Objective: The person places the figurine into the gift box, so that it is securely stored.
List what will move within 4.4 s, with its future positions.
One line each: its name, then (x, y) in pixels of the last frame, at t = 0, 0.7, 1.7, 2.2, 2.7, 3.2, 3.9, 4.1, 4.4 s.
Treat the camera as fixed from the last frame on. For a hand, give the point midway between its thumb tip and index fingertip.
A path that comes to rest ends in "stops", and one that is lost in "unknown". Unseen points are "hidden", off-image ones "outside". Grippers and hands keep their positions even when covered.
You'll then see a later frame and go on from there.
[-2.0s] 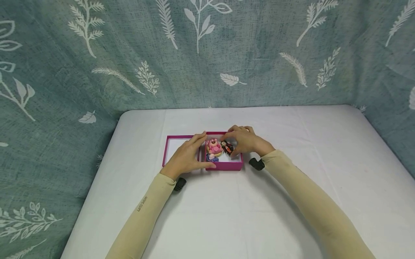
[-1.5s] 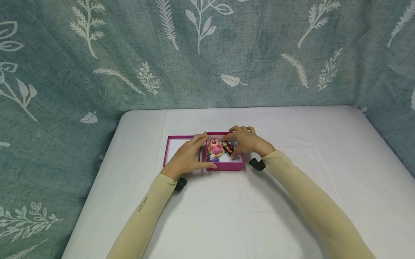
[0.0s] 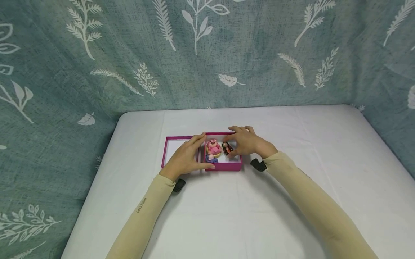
yellow-shirted figurine: hidden hidden (280, 162) (280, 162) (280, 162) (279, 161) (280, 148) stops
right hand: (229, 148) (231, 148) (267, 146) (274, 156) (278, 162) (280, 161) (281, 148) stops

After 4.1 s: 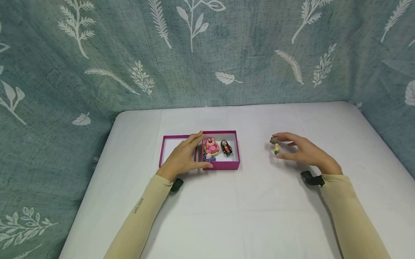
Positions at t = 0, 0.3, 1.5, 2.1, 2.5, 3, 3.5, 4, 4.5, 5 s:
yellow-shirted figurine: (276, 146) (274, 146) (265, 149) (249, 143) (237, 142) (230, 143) (229, 145) (227, 148) (225, 149) (225, 151)
right hand: (277, 146) (276, 146) (267, 149) (253, 144) (240, 142) (234, 143) (232, 145) (231, 148) (229, 151) (229, 152)

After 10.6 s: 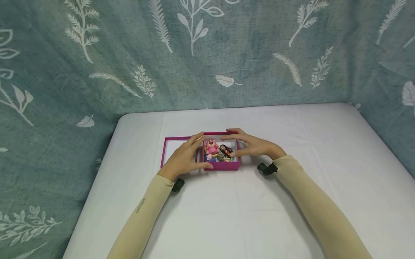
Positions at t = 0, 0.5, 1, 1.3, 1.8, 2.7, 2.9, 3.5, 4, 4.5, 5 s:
magenta box lid: (180, 153) (180, 153) (180, 153) (180, 153) (180, 153) (180, 153) (181, 153) (180, 153) (177, 146) (195, 138) (213, 134)
left hand: (214, 149) (207, 148) (208, 151) (204, 150) (177, 146) (174, 154) (174, 154) (174, 154) (172, 145) (187, 138) (204, 138)
right hand: (230, 146) (231, 145) (231, 146) (232, 143) (214, 144) (194, 157) (195, 158) (196, 157) (194, 151) (213, 143) (230, 138)

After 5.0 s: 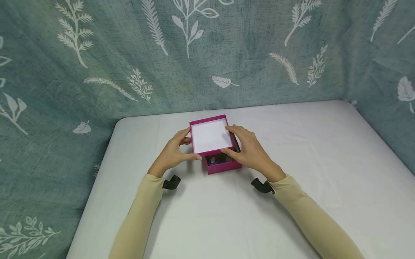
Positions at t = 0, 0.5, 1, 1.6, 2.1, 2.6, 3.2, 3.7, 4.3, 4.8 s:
magenta box lid: (211, 135) (216, 134) (216, 132) (215, 130) (215, 124) (220, 130) (221, 133) (220, 137) (219, 143) (222, 147)
left hand: (203, 140) (207, 140) (206, 139) (207, 137) (206, 136) (208, 139) (213, 141) (213, 144) (214, 149) (216, 152)
right hand: (228, 139) (233, 138) (233, 135) (235, 133) (240, 129) (241, 131) (238, 133) (236, 136) (235, 142) (236, 145)

